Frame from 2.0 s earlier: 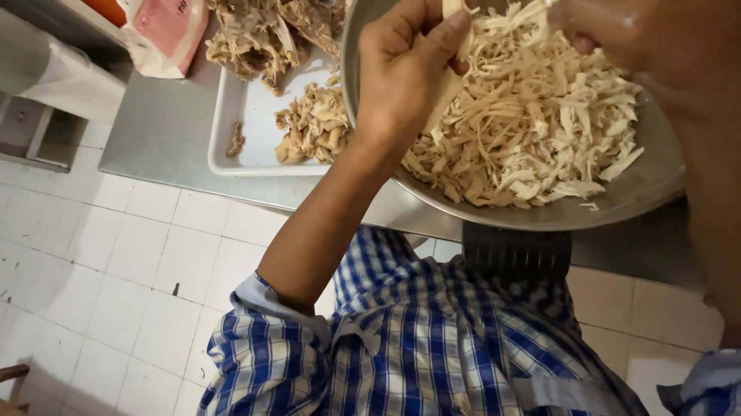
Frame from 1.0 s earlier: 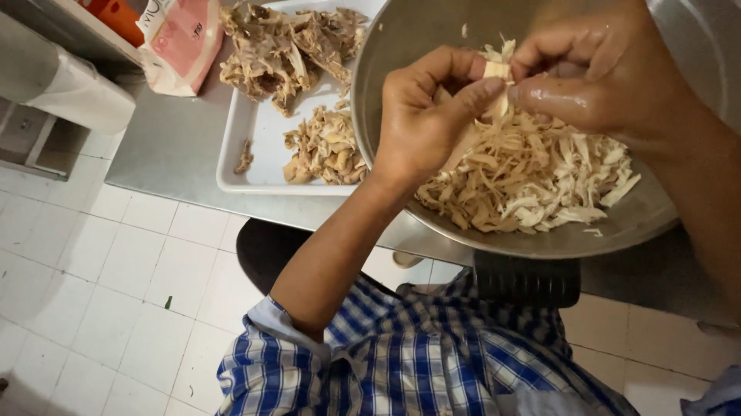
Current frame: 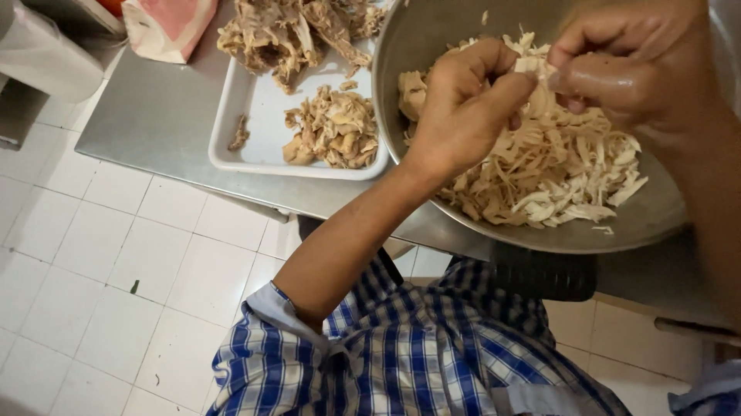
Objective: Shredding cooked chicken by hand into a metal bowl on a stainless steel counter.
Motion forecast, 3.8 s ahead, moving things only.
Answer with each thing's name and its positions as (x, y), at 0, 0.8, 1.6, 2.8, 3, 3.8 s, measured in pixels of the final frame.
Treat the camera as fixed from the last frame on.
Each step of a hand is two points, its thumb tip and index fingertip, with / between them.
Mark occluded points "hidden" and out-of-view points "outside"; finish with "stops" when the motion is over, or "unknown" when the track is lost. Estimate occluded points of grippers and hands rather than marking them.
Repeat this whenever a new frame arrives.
chunk of cooked chicken breast: (534, 76) (539, 71) (530, 62) (562, 37) (570, 40) (558, 48)
left hand: (533, 75)/(518, 97) (542, 76)/(526, 101) (533, 69)/(509, 94) (550, 49)/(534, 69) (561, 48)/(541, 71) (547, 56)/(530, 76)
right hand: (550, 72)/(553, 83) (559, 84)/(541, 81) (537, 70)/(541, 59) (574, 53)/(569, 61) (570, 52)/(573, 64) (545, 79)/(553, 68)

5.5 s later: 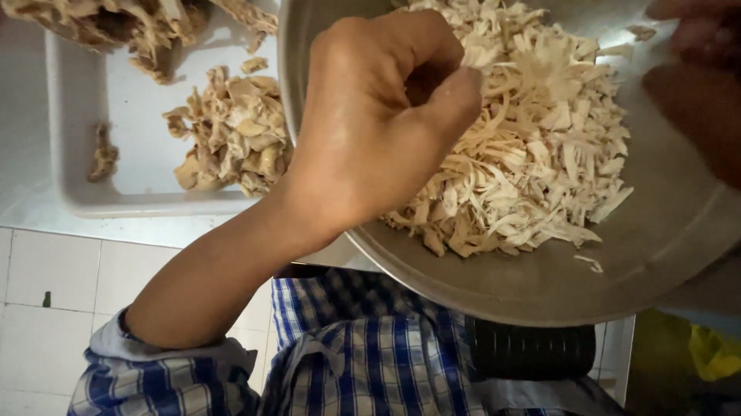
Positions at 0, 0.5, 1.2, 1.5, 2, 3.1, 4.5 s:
chunk of cooked chicken breast: hidden (529, 116) (428, 114) (386, 113) (372, 95) (553, 80) (540, 79)
left hand: (466, 64)/(430, 119) (507, 79)/(501, 129) (403, 49)/(411, 94) (379, 5)/(396, 48) outside/(379, 13) (544, 106)/(555, 75) (524, 132)/(540, 46)

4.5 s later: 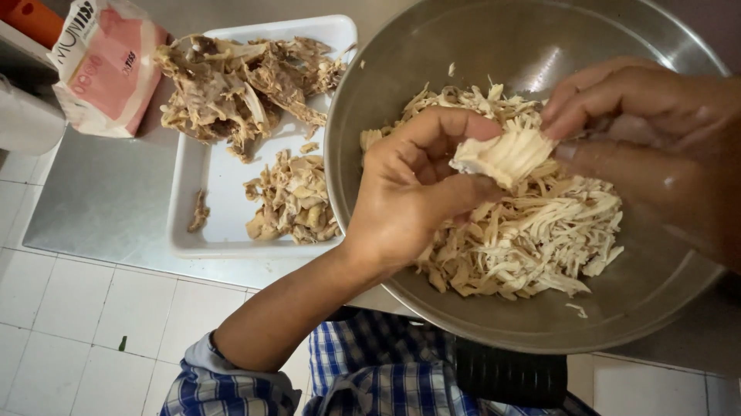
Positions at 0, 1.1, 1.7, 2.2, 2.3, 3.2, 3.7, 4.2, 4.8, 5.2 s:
chunk of cooked chicken breast: (505, 155) (513, 167) (476, 148) (513, 167) (483, 154) (468, 147) (519, 183) (507, 175) (520, 178) (507, 170)
left hand: (496, 191)/(495, 136) (523, 183)/(522, 156) (485, 156)/(489, 143) (513, 183)/(517, 165) (494, 168)/(494, 145) (482, 162)/(480, 136) (516, 192)/(518, 172) (499, 185)/(494, 182) (503, 184)/(498, 187) (486, 174)/(489, 144)
right hand: (558, 161)/(552, 143) (539, 182)/(517, 172) (579, 152)/(575, 146) (553, 170)/(549, 186) (568, 147)/(572, 164) (561, 137)/(558, 147) (544, 184)/(537, 196) (553, 172)/(536, 155) (547, 173)/(533, 172) (565, 155)/(548, 164)

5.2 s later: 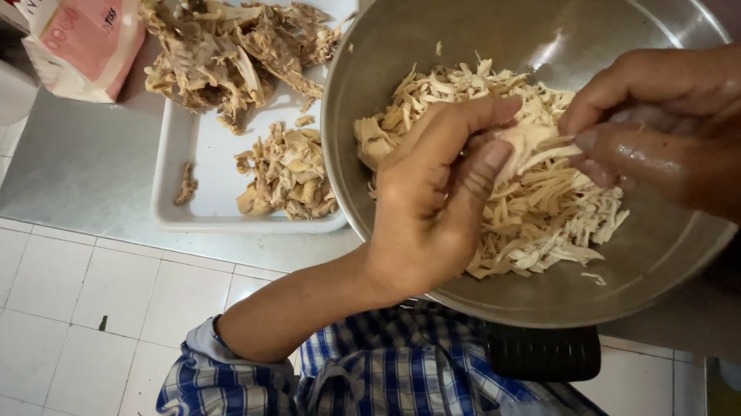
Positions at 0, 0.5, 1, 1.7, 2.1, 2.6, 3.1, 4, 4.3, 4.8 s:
chunk of cooked chicken breast: (523, 146) (536, 161) (528, 163) (519, 165) (533, 154) (540, 151) (578, 135) (539, 108) (508, 57) (550, 111)
left hand: (504, 147)/(509, 115) (536, 162)/(543, 148) (509, 177)/(509, 180) (401, 117)/(424, 108) (527, 171)/(529, 175) (532, 168)/(536, 175) (559, 135)/(558, 160) (521, 113)/(515, 127) (505, 78)/(518, 95) (519, 113)/(505, 135)
right hand: (581, 133)/(562, 142) (550, 156)/(541, 191) (535, 178)/(530, 197) (549, 166)/(549, 189) (573, 157)/(558, 172) (546, 175)/(531, 170) (589, 160)/(553, 149) (542, 135)/(525, 128) (596, 96)/(590, 97) (550, 134)/(544, 111)

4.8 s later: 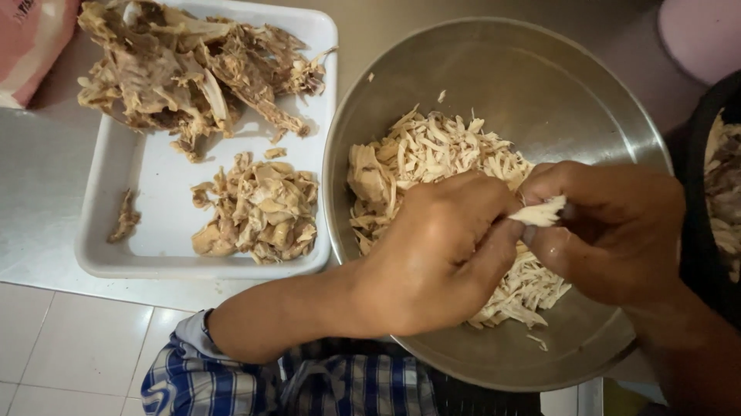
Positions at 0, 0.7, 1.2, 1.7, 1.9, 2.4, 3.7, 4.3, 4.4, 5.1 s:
chunk of cooked chicken breast: (536, 214) (537, 201) (541, 212) (540, 184) (536, 181) (540, 213) (540, 203) (486, 178) (492, 168) (507, 192)
left hand: (514, 219)/(502, 238) (525, 214)/(518, 225) (518, 218)/(508, 236) (521, 195)/(522, 208) (512, 195)/(512, 213) (511, 217)/(497, 234) (522, 220)/(505, 245) (482, 190)/(492, 145) (505, 189)/(495, 140) (520, 202)/(513, 187)
right hand: (530, 227)/(525, 204) (536, 221)/(533, 200) (523, 222)/(526, 219) (539, 208)/(539, 195) (549, 217)/(552, 186) (526, 215)/(519, 215) (534, 206)/(534, 200) (519, 200)/(516, 189) (516, 201)/(515, 199) (546, 219)/(539, 189)

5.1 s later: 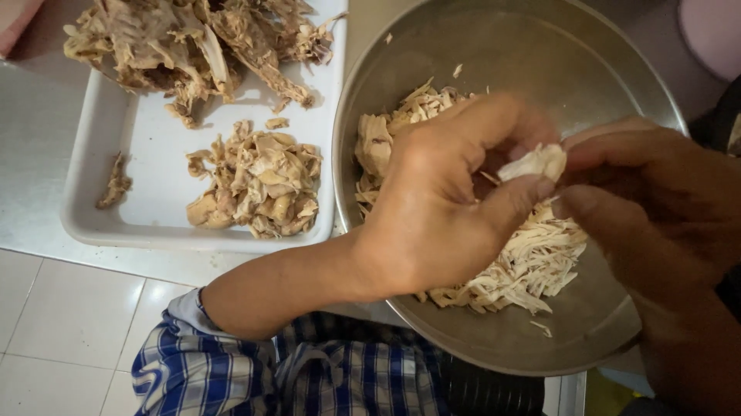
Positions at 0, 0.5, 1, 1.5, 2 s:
chunk of cooked chicken breast: (535, 165) (536, 165) (543, 191) (546, 187) (563, 183)
left hand: (550, 175)/(547, 157) (558, 179)/(562, 161) (551, 194)/(561, 187) (525, 195)/(575, 168) (571, 187)/(561, 179)
right hand: (573, 197)/(567, 164) (595, 198)/(587, 183) (557, 199)/(547, 187) (547, 193)/(547, 174) (577, 210)/(575, 205)

